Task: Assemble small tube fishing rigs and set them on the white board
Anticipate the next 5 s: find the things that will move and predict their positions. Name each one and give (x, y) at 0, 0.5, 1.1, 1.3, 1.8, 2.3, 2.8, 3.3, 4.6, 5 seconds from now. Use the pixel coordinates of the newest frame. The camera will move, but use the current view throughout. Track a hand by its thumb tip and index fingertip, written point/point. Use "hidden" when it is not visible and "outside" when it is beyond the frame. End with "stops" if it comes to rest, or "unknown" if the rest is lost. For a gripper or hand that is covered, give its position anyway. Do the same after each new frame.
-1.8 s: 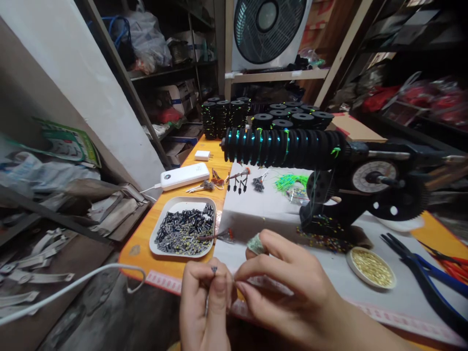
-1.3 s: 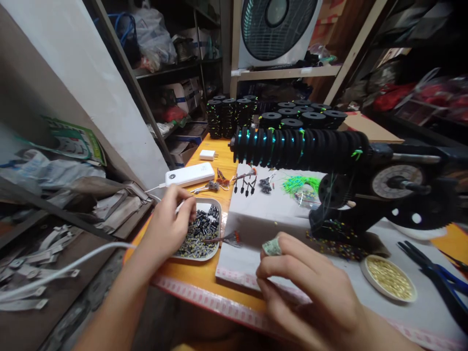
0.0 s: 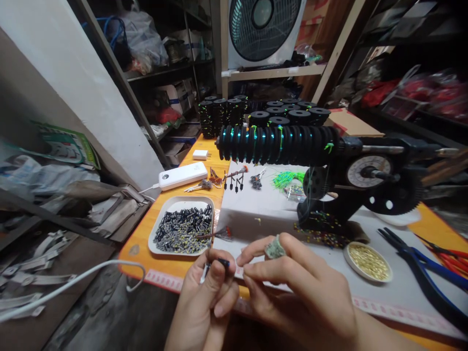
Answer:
small black tube fishing rig: (223, 263) (226, 265) (227, 265) (228, 265) (231, 264) hidden hidden hidden (235, 258) (236, 250)
slim silver threading tool: (205, 271) (208, 273) (207, 275) (201, 278) (201, 281) (199, 276) (201, 291) (194, 298) (192, 272) (197, 272)
left hand: (225, 259)/(225, 260) (228, 263)/(229, 260) (229, 262)/(228, 262) (233, 267)/(225, 266) (231, 259)/(220, 267) (232, 260)/(224, 259) (233, 276)/(231, 273) (208, 272)/(219, 288) (211, 251)/(218, 265) (223, 255)/(217, 265)
right hand: (252, 278)/(248, 286) (253, 277)/(247, 285) (249, 282)/(241, 281) (247, 285)/(231, 267) (251, 266)/(233, 265) (241, 280)/(227, 258) (246, 295)/(230, 270) (243, 278)/(232, 281) (245, 258)/(234, 264) (245, 274)/(232, 265)

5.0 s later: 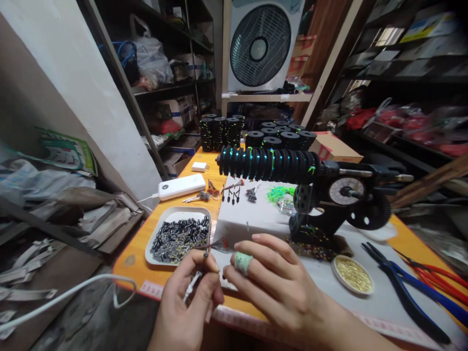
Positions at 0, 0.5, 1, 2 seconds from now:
small black tube fishing rig: (233, 259) (234, 248) (232, 250) (227, 255)
slim silver threading tool: (196, 280) (198, 266) (207, 278) (193, 262)
left hand: (222, 264)/(215, 275) (230, 257)/(221, 238) (222, 269)/(233, 277) (226, 259)/(221, 241)
right hand: (241, 281)/(229, 273) (238, 246)/(234, 252) (229, 260)/(232, 269) (232, 252)/(230, 261)

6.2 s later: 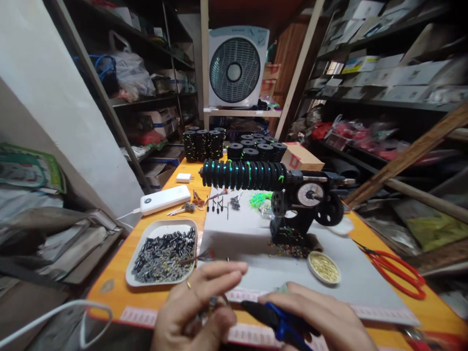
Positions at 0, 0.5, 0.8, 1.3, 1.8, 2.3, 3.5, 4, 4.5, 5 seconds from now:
blue-handled pliers: hidden (367, 260) (345, 261) stops
slim silver threading tool: (208, 312) (194, 303) (188, 299) (179, 294) (206, 291) (192, 276) (194, 294) (183, 298) (171, 304) (186, 280)

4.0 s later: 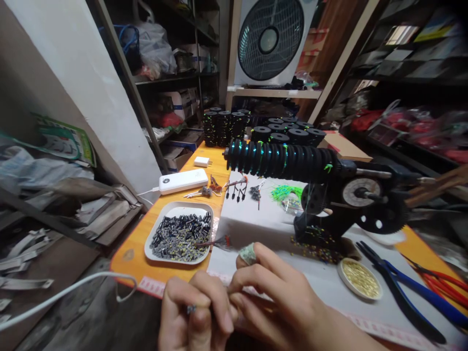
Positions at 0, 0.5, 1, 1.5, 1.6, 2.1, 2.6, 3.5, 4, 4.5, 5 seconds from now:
small black tube fishing rig: hidden hidden hidden (249, 239) (249, 239) (250, 237) (252, 236) hidden hidden hidden (252, 272)
slim silver threading tool: (201, 285) (188, 290) (204, 266) (195, 303) (188, 290) (181, 284) (215, 253) (234, 247) (244, 244) (228, 264) (233, 305)
right hand: (245, 294)/(238, 304) (250, 272)/(238, 265) (255, 273)/(247, 264) (233, 297)/(232, 318) (238, 282)/(230, 292) (263, 232)/(252, 238) (275, 246)/(260, 242) (293, 266)/(288, 270) (275, 264)/(270, 249) (259, 286)/(260, 304) (274, 327)/(259, 341)

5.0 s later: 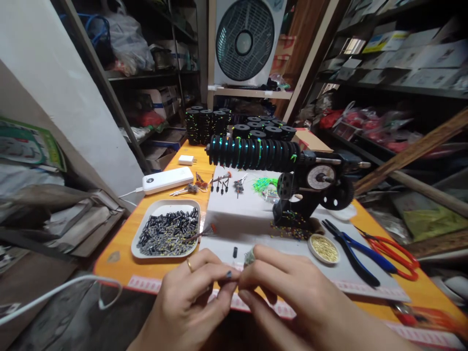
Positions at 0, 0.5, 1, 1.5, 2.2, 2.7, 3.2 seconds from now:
small black tube fishing rig: (235, 252) (207, 250) hidden hidden hidden hidden hidden
slim silver threading tool: (219, 282) (167, 295) (165, 278) (205, 266) (184, 267) (186, 273) (186, 277)
left hand: (226, 283)/(241, 282) (201, 271)/(203, 277) (190, 253)/(187, 257) (214, 250)/(212, 265) (179, 264)/(184, 273) (182, 275)/(186, 276) (183, 277)/(185, 273)
right hand: (253, 290)/(241, 303) (257, 257)/(227, 242) (211, 263)/(202, 274) (216, 246)/(209, 252) (215, 257)/(206, 269) (216, 262)/(204, 273) (214, 266)/(203, 266)

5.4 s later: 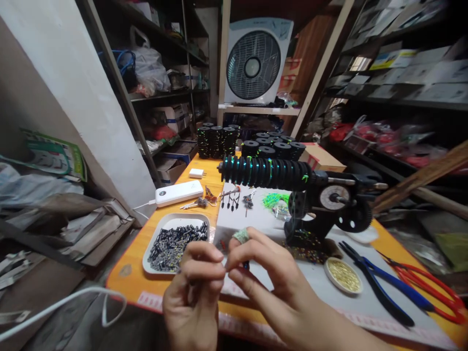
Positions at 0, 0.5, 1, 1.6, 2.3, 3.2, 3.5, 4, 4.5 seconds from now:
small black tube fishing rig: (246, 265) (237, 217) (241, 215) (244, 212) (239, 206) stops
slim silver threading tool: (192, 291) (187, 291) (183, 292) (196, 277) (222, 263) outside (173, 345) (172, 332) (172, 320)
right hand: (236, 271)/(230, 282) (259, 211)/(247, 202) (252, 216)/(251, 226) (251, 202)/(242, 211) outside (267, 249)/(246, 241) (275, 177)/(257, 175) (275, 331)/(282, 333) (226, 313)/(230, 317)

